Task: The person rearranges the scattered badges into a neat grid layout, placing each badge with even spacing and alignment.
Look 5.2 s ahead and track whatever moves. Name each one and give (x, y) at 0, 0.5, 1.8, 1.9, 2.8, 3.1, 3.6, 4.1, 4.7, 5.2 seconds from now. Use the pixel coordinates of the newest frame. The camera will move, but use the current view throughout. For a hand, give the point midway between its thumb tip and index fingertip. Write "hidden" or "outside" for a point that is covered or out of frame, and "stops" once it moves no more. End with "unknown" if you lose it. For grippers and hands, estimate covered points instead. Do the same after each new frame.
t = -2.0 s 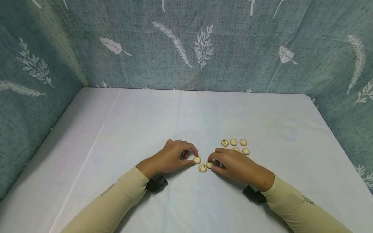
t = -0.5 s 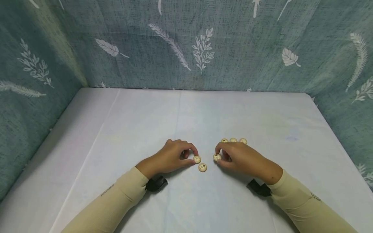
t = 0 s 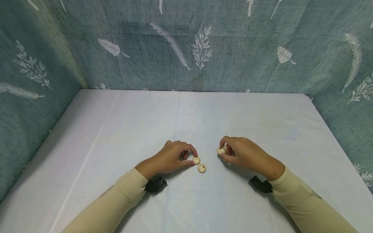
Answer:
round cream badge: (221, 151) (225, 147) (239, 134) stops
right hand: (216, 152) (222, 147) (235, 136) (235, 136) (235, 136) (235, 135) (235, 136) (233, 137) (225, 139) (215, 150)

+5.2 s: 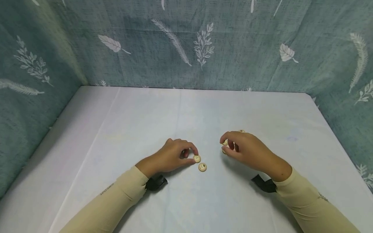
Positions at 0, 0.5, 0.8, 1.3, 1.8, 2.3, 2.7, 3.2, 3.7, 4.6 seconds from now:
right hand: (218, 147) (208, 158) (205, 163) (201, 168) (199, 169) stops

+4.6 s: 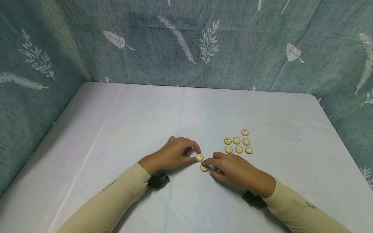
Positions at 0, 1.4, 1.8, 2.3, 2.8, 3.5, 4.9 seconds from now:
round cream badge with dark mark: (205, 167) (207, 171) (208, 172) (209, 172) (210, 173) (211, 173) (216, 161)
right hand: (201, 169) (203, 172) (203, 172) (204, 172) (205, 172) (206, 172) (211, 161)

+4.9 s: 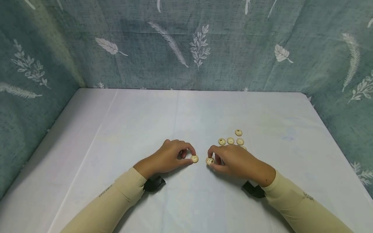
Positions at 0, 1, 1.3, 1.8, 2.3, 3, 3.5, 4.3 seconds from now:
round cream badge with dark mark: (210, 161) (218, 140) (221, 135) (225, 133) (228, 131) stops
right hand: (206, 162) (213, 142) (216, 137) (220, 134) (224, 133) stops

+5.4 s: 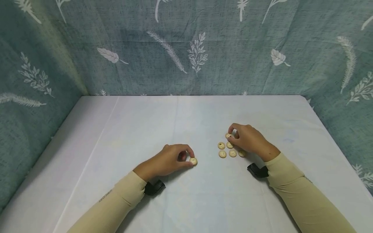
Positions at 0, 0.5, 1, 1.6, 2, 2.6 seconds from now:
round cream badge: (194, 161) (199, 150) (205, 144) (213, 139) (216, 137) (218, 137)
left hand: (188, 161) (194, 151) (200, 145) (208, 140) (211, 137) (214, 137)

